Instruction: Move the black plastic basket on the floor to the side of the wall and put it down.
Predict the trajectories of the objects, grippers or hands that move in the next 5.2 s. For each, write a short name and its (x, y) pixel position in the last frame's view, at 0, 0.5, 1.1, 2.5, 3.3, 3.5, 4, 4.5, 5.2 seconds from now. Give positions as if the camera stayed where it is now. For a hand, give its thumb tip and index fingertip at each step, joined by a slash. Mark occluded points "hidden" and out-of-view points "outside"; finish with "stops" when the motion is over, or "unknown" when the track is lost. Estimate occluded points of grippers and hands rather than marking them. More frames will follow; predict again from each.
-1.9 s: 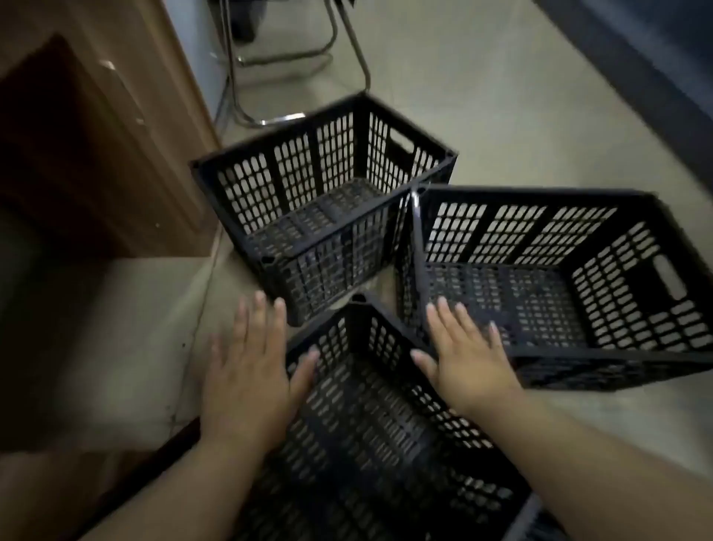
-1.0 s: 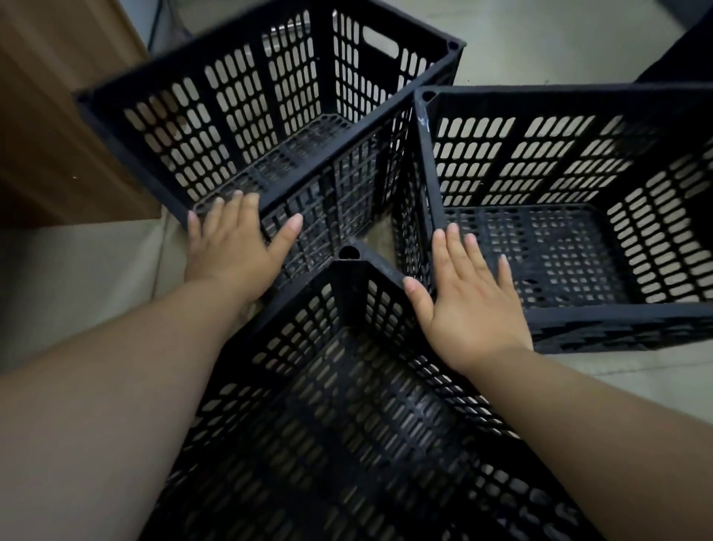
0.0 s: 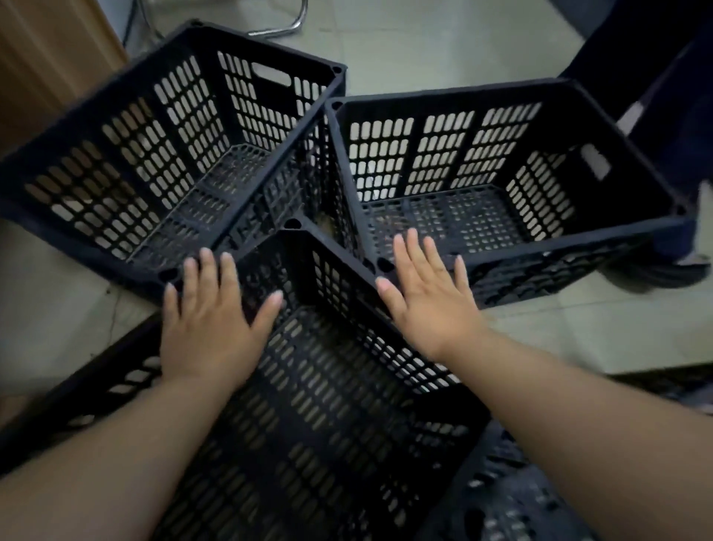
black plastic basket: (278, 413) (278, 413) (278, 413) outside outside outside outside outside outside
left hand: (275, 287)/(221, 246) outside/(407, 492) outside/(415, 472) outside outside outside outside unknown
right hand: (383, 274)/(398, 228) (521, 459)/(553, 412) (524, 426)/(563, 378) (389, 441)/(418, 371) outside/(418, 529) outside outside outside outside

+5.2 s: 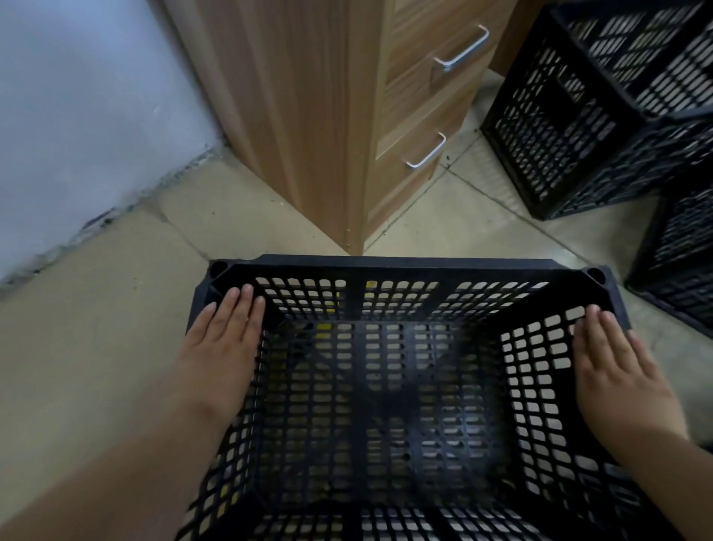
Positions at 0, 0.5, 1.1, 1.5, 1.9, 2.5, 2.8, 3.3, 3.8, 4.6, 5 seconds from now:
black plastic basket: (390, 402) (388, 404) (370, 418) (206, 428) outside outside outside outside outside stops
left hand: (243, 350)/(263, 290) (233, 355)/(262, 304) (178, 394)/(201, 333) outside outside outside outside outside outside unknown
right hand: (596, 370)/(590, 319) (581, 370)/(577, 326) (573, 384)/(543, 320) (406, 297)/(368, 218) outside outside outside outside outside unknown

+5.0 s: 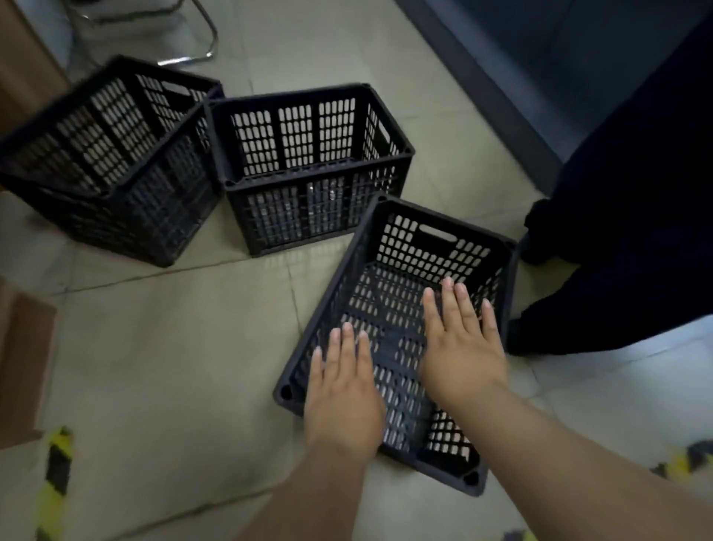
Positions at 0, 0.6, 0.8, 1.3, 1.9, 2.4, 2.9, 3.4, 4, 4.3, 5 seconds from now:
black plastic basket: (401, 335) (385, 344) (341, 363) (258, 401) (265, 400) (226, 429) outside outside outside outside outside
left hand: (375, 377)/(360, 319) (349, 392)/(351, 352) (268, 394)/(284, 358) (141, 385)/(151, 346) (119, 369)/(128, 331) (11, 455)/(19, 402) outside outside outside outside outside
right hand: (423, 336)/(433, 276) (401, 356)/(406, 311) (380, 357)/(386, 314) (355, 369)/(351, 331) (372, 358)/(362, 329) (350, 352)/(344, 327) (118, 409)/(70, 388) outside outside outside outside

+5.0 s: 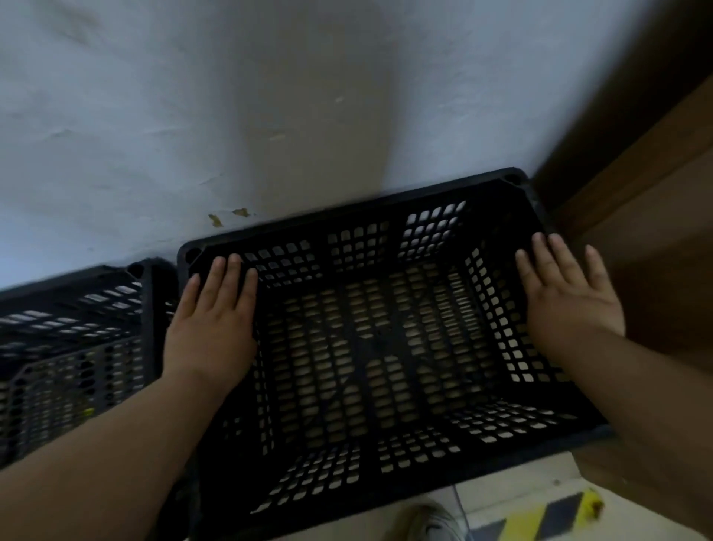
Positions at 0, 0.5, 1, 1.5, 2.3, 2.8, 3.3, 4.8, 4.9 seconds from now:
black plastic basket: (379, 346) (353, 327) stops
left hand: (255, 317)/(248, 253) (500, 462)/(597, 375) unknown
right hand: (529, 295)/(520, 241) outside unknown

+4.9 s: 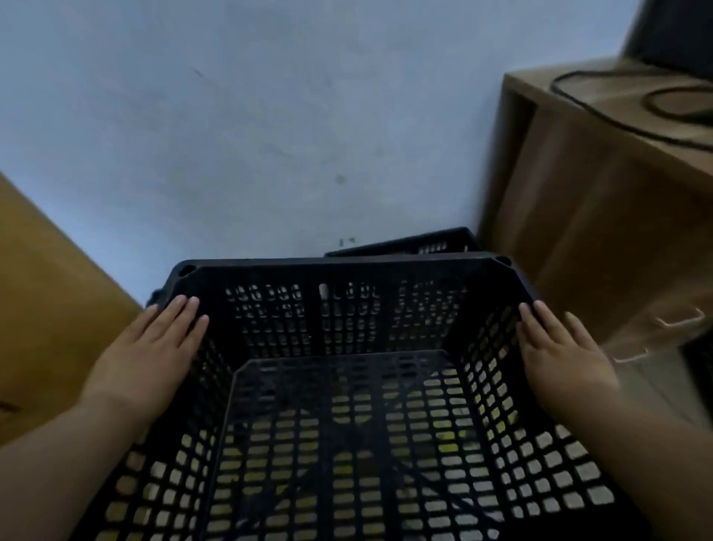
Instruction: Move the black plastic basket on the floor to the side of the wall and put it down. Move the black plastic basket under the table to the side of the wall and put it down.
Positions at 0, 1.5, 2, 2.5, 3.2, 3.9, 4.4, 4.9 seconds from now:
black plastic basket: (351, 407) hidden (184, 289) stops
black plastic basket: (702, 368) (702, 368) (702, 368) (702, 368) (702, 368) (702, 368) outside outside

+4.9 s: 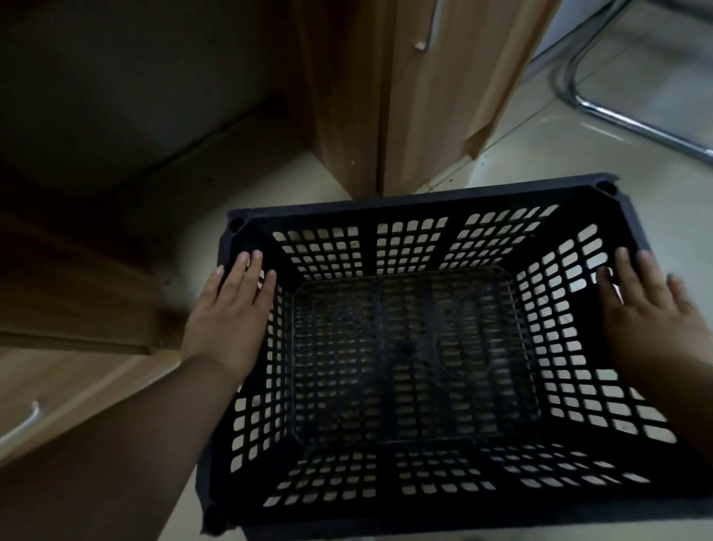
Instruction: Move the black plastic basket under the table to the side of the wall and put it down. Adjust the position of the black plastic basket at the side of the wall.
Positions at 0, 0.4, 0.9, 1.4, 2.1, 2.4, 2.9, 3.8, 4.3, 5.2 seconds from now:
black plastic basket: (412, 357) (376, 451) outside hidden hidden hidden hidden outside outside hidden
left hand: (259, 305)/(275, 252) (124, 426)/(137, 352) unknown
right hand: (608, 336)/(612, 270) (655, 406)/(640, 312) outside unknown

